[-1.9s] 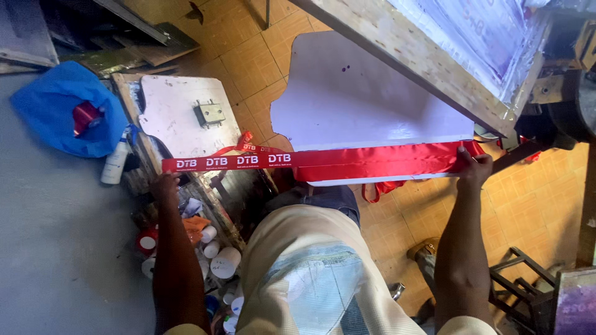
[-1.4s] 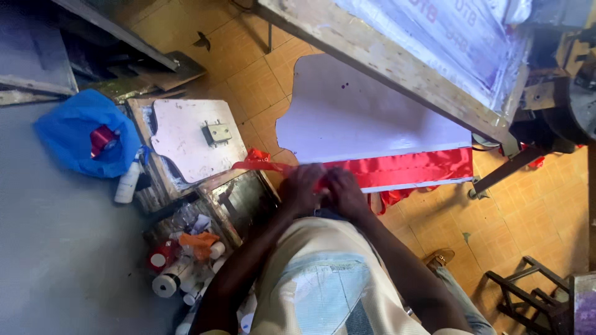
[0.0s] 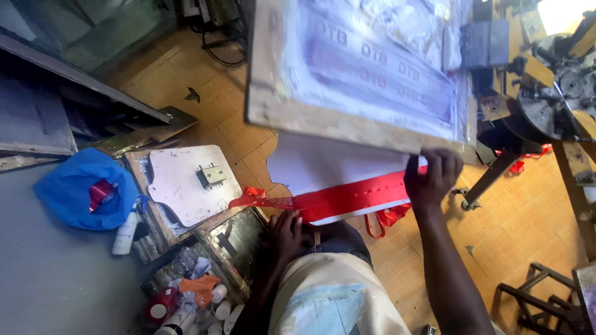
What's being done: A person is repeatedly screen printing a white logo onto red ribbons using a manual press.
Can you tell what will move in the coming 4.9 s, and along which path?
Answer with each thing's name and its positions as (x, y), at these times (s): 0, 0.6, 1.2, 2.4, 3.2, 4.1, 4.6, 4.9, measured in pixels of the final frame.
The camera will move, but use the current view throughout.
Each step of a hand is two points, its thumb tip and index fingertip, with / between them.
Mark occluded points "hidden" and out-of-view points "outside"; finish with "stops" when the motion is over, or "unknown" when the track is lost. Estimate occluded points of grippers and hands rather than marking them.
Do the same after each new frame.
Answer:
wooden screen printing frame: (361, 61) (370, 129) (358, 167) (346, 153) (343, 148) (348, 154) (344, 152) (343, 150)
small dark squeegee: (477, 45) (477, 45) (436, 130) (370, 180) (276, 192) (283, 193) (397, 163) (393, 161)
left hand: (302, 218)/(300, 212) (283, 227)/(284, 216) (282, 240)/(269, 229) (276, 213)/(279, 216) (274, 210)/(273, 207) (279, 214)/(275, 211) (274, 211)/(275, 210) (271, 210)/(269, 205)
right hand: (414, 153)/(421, 152) (364, 267)/(364, 243) (444, 117)/(455, 121) (380, 187)/(378, 175) (296, 206)/(296, 193) (297, 213)/(303, 204) (414, 169)/(427, 165) (404, 171)/(414, 174)

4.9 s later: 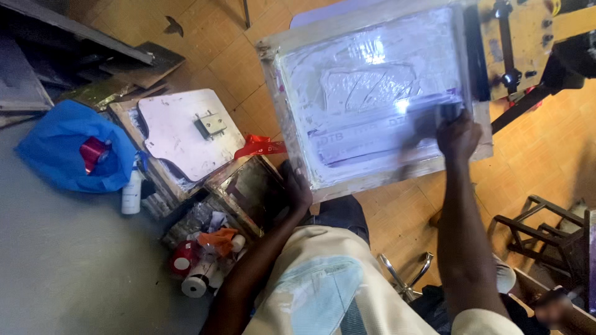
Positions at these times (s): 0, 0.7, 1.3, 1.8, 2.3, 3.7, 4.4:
wooden screen printing frame: (374, 98) (376, 94) (374, 103) (381, 101) (466, 110) outside outside
small dark squeegee: (449, 114) (294, 168) (456, 83) outside stops
red satin ribbon: hidden hidden hidden hidden (316, 161) (316, 161) (403, 148)
left hand: (296, 171)/(291, 164) (309, 179)/(306, 179) (298, 172)/(297, 181) (292, 180)/(296, 179) (316, 177)/(325, 195) (320, 173)/(318, 171) (321, 165)/(325, 163)
right hand: (443, 121)/(454, 124) (312, 168)/(315, 158) (458, 77)/(471, 70) (370, 156)/(367, 147) (357, 277)/(353, 278) (495, 122)/(470, 122) (493, 122)/(493, 118)

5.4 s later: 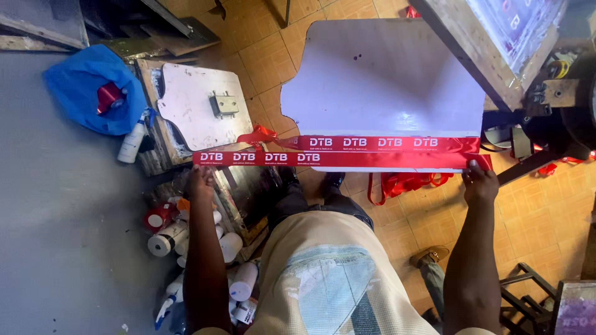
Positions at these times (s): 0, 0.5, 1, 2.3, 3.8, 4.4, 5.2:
red satin ribbon: (345, 160) (340, 159) (340, 158) (338, 157) (379, 163) stops
left hand: (199, 163)/(199, 166) (187, 168)/(185, 169) (185, 168)/(186, 168) (182, 160)/(188, 161) (306, 173)/(308, 168) stops
right hand: (474, 159)/(478, 167) (473, 157)/(473, 166) (473, 159)/(475, 169) (473, 155)/(481, 168) (349, 183)/(345, 178) (336, 185)/(335, 175) (342, 182)/(346, 167)

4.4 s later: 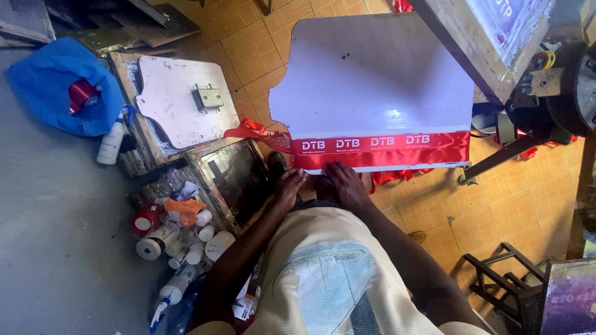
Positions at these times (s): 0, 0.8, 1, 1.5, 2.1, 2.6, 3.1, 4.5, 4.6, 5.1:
red satin ribbon: (368, 142) (368, 142) (368, 142) (368, 142) (369, 141) (365, 141) (369, 140) (335, 146) stops
left hand: (300, 169)/(298, 168) (298, 169)/(296, 168) (297, 167)/(296, 167) (313, 181)/(312, 163) (269, 133)/(282, 146) (293, 150)/(290, 154) (294, 148)/(296, 151) (179, 162)/(175, 150) (177, 167)/(174, 156) (168, 162)/(175, 165)
right hand: (327, 182)/(326, 171) (333, 179)/(336, 163) (302, 187)/(299, 167) (378, 172)/(385, 155) (478, 124)/(461, 130) (478, 136)/(469, 136) (495, 141)/(493, 133) (463, 142)/(464, 146) stops

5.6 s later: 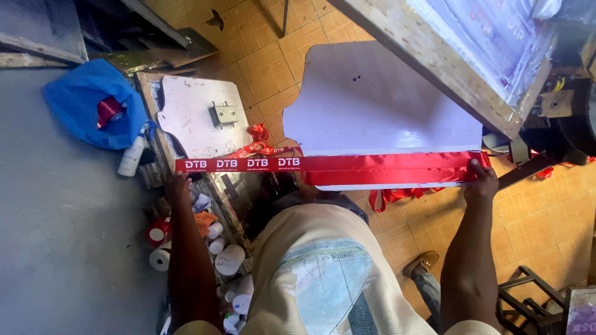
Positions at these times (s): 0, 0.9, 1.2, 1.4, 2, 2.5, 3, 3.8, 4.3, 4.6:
wooden screen printing frame: (466, 47) (466, 47) (466, 47) (466, 47) (466, 47) outside (530, 77) (371, 138) (375, 132) (376, 127)
small dark squeegee: (563, 9) (563, 9) (563, 9) (563, 9) (563, 9) (563, 9) (563, 9) (451, 116) (404, 155) (408, 160)
red satin ribbon: (346, 163) (365, 165) (380, 161) (380, 161) (380, 161) (380, 161) hidden hidden hidden hidden
left hand: (189, 177)/(188, 172) (235, 160)/(229, 156) (331, 188)/(335, 170) (324, 188)/(326, 168) (337, 184)/(327, 172) (333, 192)/(332, 190) (233, 182)/(253, 168) (268, 195)/(274, 205) (276, 168)/(280, 162) (284, 171)/(283, 170)
right hand: (472, 159)/(477, 165) (445, 157)/(452, 167) (333, 190)/(335, 177) (403, 172)/(406, 167) (422, 144)/(434, 138) (473, 139)/(472, 136) (407, 211)/(413, 199) (454, 106)/(466, 113) (407, 167)/(415, 154) (416, 172)/(425, 159)

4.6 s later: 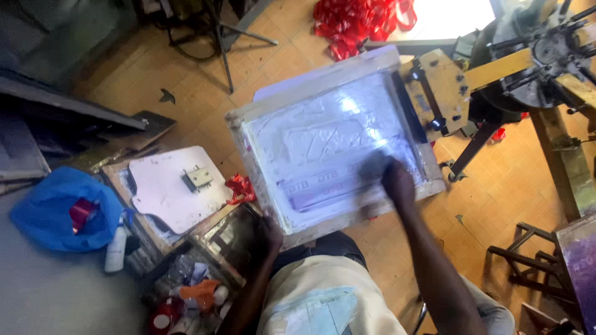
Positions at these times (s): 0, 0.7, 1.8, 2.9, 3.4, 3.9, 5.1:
wooden screen printing frame: (335, 149) (319, 146) (324, 144) (318, 143) (309, 150) (316, 147) (180, 254)
small dark squeegee: (376, 166) (284, 200) (317, 186) (280, 193) (365, 146) (393, 121) (374, 132)
left hand: (269, 213)/(269, 213) (262, 209)/(264, 210) (269, 213)/(268, 208) (271, 211)/(275, 212) (263, 208)/(269, 217) (264, 215)/(269, 220) (303, 214)/(300, 218)
right hand: (386, 174)/(389, 160) (299, 209)/(297, 197) (330, 190)/(332, 185) (284, 206)/(291, 195) (361, 150)/(368, 146) (389, 116)/(400, 105) (313, 267)/(301, 308)

